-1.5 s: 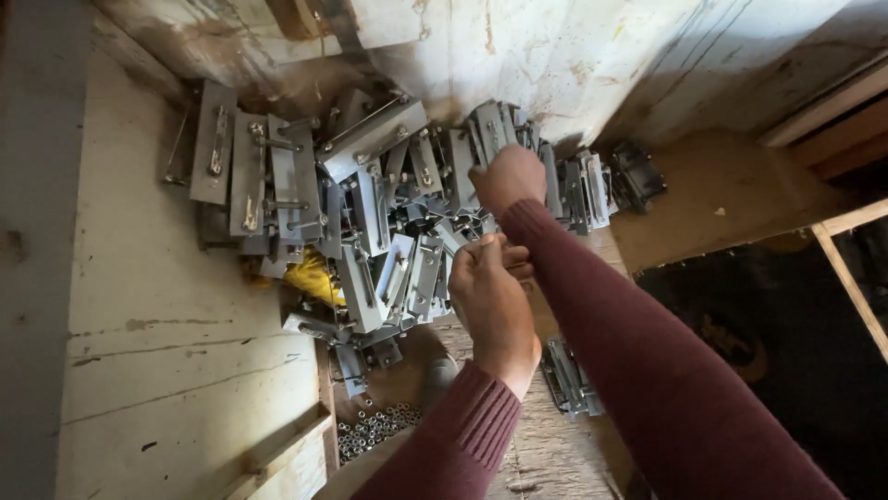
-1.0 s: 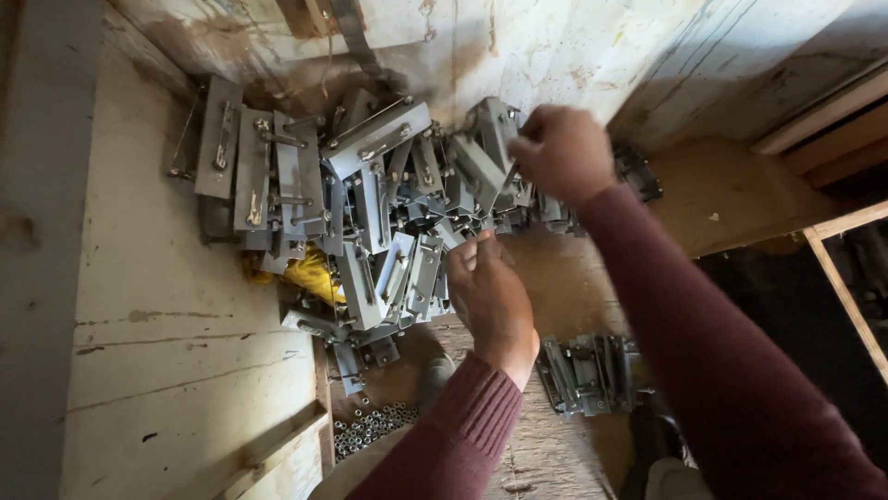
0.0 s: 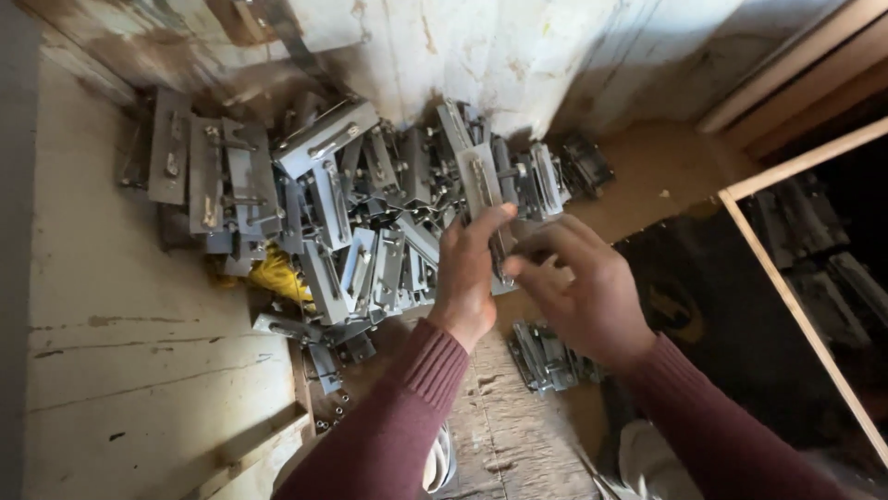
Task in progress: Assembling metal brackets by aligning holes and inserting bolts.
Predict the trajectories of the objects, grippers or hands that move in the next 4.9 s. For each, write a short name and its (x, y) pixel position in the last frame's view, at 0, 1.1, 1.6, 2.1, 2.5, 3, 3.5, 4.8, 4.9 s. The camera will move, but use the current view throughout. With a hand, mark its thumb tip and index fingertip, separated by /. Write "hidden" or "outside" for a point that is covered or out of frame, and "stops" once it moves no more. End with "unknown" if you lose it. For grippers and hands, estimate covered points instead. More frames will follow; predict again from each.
gray metal angle bracket with bolts: (486, 211) (581, 304) (588, 331) (596, 329) (594, 337) (593, 329) (590, 330) (567, 293) (563, 292)
left hand: (517, 203)/(511, 212) (580, 266)/(584, 241) (590, 301)/(600, 284) (591, 312)/(616, 288) (616, 291)/(622, 295) (611, 285)/(622, 291) (610, 293)/(615, 290) (587, 282)/(569, 274) (583, 282)/(565, 274)
right hand: (497, 261)/(510, 253) (678, 296)/(653, 281) (660, 319)/(666, 271) (668, 271)/(635, 316) (660, 284)/(627, 315) (623, 305)/(630, 284) (652, 283)/(629, 327) (620, 287)/(609, 335) (607, 299)/(614, 305)

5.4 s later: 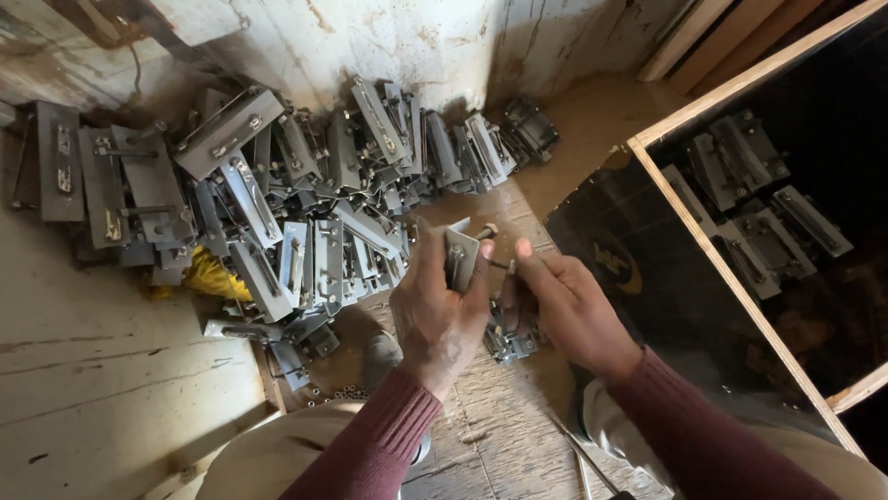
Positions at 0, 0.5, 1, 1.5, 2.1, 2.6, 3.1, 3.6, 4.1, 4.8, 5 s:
gray metal angle bracket with bolts: (461, 264) (414, 250) (405, 249) (406, 250) (408, 252) (428, 276) (439, 281) (440, 280) (444, 286) (469, 279) (485, 271)
left hand: (483, 248)/(465, 243) (437, 219)/(425, 234) (424, 218)/(417, 227) (424, 217)/(412, 222) (425, 219)/(420, 230) (398, 210)/(418, 230) (416, 211)/(434, 228) (413, 215)/(434, 229) (418, 221)/(442, 233) (422, 213)/(479, 212) (415, 204)/(483, 201)
right hand: (515, 241)/(510, 305) (487, 303)/(507, 308) (473, 321)/(490, 303) (482, 314)/(495, 309) (477, 316)/(497, 310) (477, 316)/(493, 301) (479, 311)/(509, 328) (474, 332)/(500, 325) (475, 316)/(494, 321) (496, 266)/(470, 254) (507, 261)/(496, 244)

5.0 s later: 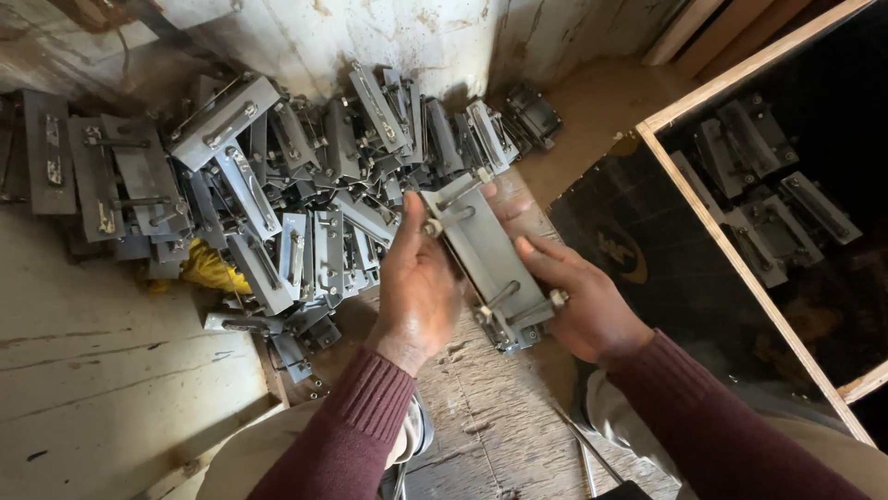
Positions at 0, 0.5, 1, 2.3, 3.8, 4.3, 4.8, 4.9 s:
gray metal angle bracket with bolts: (486, 257) (506, 247) (537, 215) hidden hidden hidden hidden hidden
gray metal angle bracket with bolts: (377, 108) (377, 108) (377, 108) (377, 108) (430, 215) (495, 265) stops
left hand: (413, 188)/(483, 185) (420, 207)/(487, 203) (423, 223)/(441, 221) (398, 236)/(399, 226) (381, 159)/(432, 169) (502, 238)/(514, 231) (508, 228)/(478, 193) (508, 228)/(472, 186)
right hand: (508, 247)/(497, 230) (553, 232)/(514, 204) (559, 217)/(554, 205) (454, 217)/(467, 207) (458, 194)/(442, 181) (518, 297)/(498, 273) (562, 238)/(542, 253) (554, 240)/(540, 258)

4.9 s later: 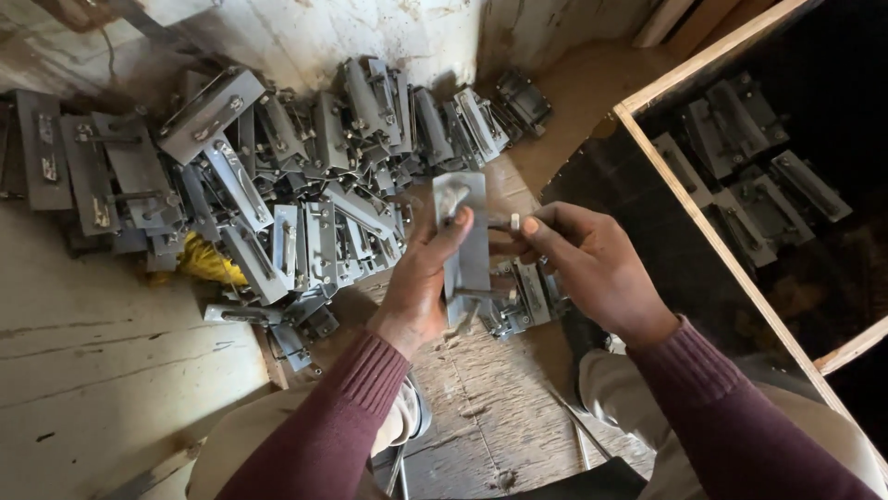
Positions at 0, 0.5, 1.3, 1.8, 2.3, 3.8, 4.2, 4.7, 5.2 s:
gray metal angle bracket with bolts: (465, 247) (460, 253) (470, 264) (466, 261) (475, 262) (473, 315) (490, 314) (528, 302) (519, 302)
left hand: (475, 205)/(446, 167) (463, 213)/(464, 198) (480, 218)/(487, 215) (473, 219)/(479, 213) (490, 222)/(501, 217) (457, 282)/(457, 262) (528, 282)/(477, 235) (556, 265)/(551, 250) (531, 259)/(529, 247)
right hand: (522, 216)/(511, 236) (491, 250)/(499, 207) (523, 215)/(512, 267) (490, 241)/(503, 226) (525, 214)/(511, 253) (504, 298)/(504, 280) (536, 297)/(531, 278) (569, 329)/(564, 321) (574, 350)/(583, 386)

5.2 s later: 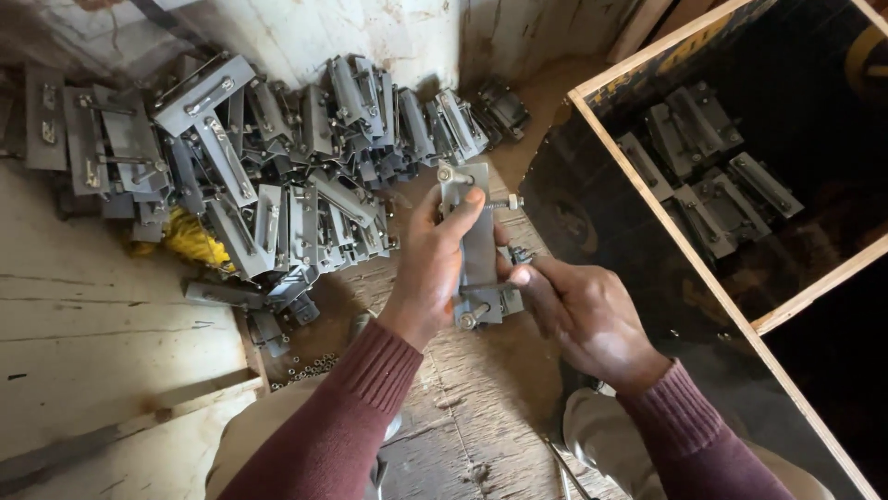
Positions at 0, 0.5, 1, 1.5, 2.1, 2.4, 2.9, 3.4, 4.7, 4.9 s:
gray metal angle bracket with bolts: (473, 243) (464, 251) (468, 252) (498, 240) (498, 243) (498, 243) (506, 244) (418, 228) (424, 231) (469, 260)
left hand: (479, 192)/(482, 191) (471, 197)/(474, 202) (481, 209)/(475, 212) (517, 248)/(481, 215) (515, 247)/(483, 217) (514, 251)/(482, 215) (519, 245)/(491, 217) (436, 217)/(417, 219) (453, 211)/(430, 213) (466, 207)/(470, 210)
right hand: (516, 274)/(527, 314) (499, 295)/(515, 279) (511, 274)/(528, 309) (521, 248)/(539, 245) (539, 234)/(527, 257) (545, 229)/(523, 277) (557, 226)/(528, 286) (487, 329)/(487, 303) (511, 279)/(521, 319) (529, 227)/(496, 271)

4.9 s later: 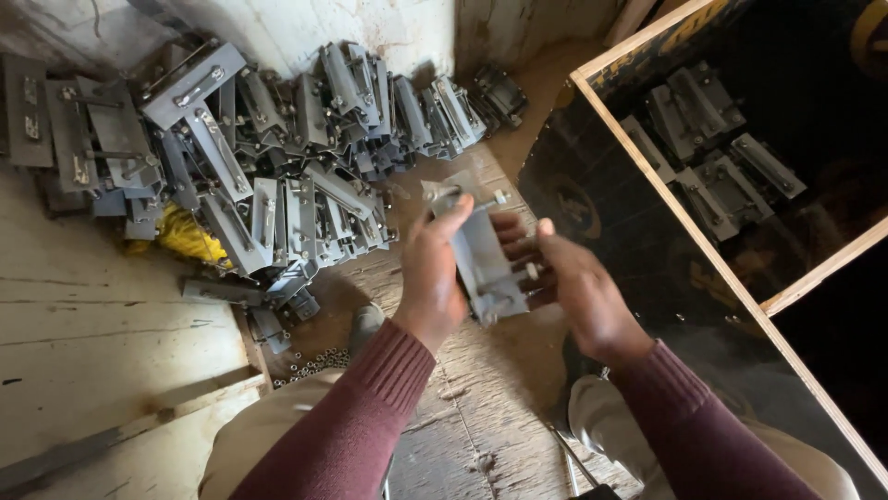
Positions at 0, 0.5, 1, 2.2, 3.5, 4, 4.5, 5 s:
gray metal angle bracket with bolts: (479, 250) (521, 229) (518, 258) hidden (544, 273) (544, 273) (544, 273) hidden
gray metal angle bracket with bolts: (264, 212) (264, 212) (264, 212) (141, 212) (239, 202) (389, 249) (479, 285) (504, 290)
left hand: (470, 195)/(475, 198) (489, 245)/(487, 215) (418, 245)/(426, 231) (392, 231)/(402, 228) (361, 207)/(309, 204) (438, 207)/(450, 210) (502, 230)/(515, 231) (512, 235)/(526, 261)
right hand: (536, 215)/(502, 261) (529, 229)/(514, 229) (502, 262)/(527, 260) (231, 257)/(245, 258) (391, 253)/(392, 230) (474, 265)/(465, 215) (538, 256)/(543, 233) (536, 259)/(538, 247)

